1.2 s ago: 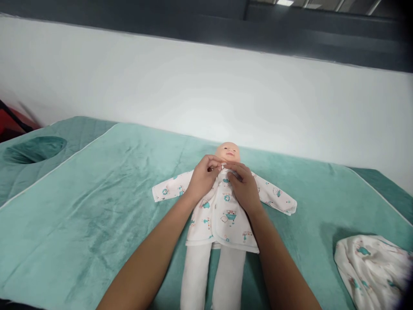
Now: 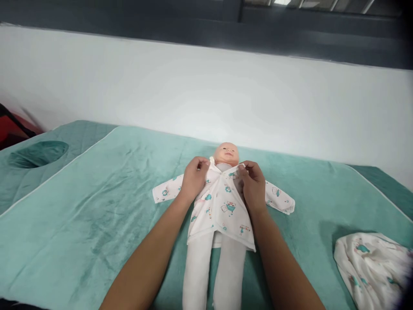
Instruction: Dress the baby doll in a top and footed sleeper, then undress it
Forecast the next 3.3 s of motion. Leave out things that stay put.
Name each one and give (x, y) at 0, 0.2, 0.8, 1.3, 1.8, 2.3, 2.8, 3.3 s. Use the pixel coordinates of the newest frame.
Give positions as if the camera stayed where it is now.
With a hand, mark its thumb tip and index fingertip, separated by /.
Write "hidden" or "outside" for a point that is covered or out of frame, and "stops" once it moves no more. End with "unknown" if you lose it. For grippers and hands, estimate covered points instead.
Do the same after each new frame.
white patterned baby top: (223, 205) (222, 206) (221, 207) (222, 210) (235, 203) stops
white patterned footed sleeper: (375, 270) (375, 270) (375, 270) (375, 270) (375, 270) (396, 285) hidden hidden
left hand: (209, 164)/(210, 165) (211, 166)/(212, 165) (221, 179)/(219, 179) (214, 174)/(210, 176) (174, 193)/(172, 190) outside/(325, 295) unknown
right hand: (241, 167)/(240, 168) (229, 173)/(228, 169) (224, 177)/(223, 178) (241, 173)/(242, 180) (332, 203)/(322, 210) (387, 299)/(389, 304) unknown

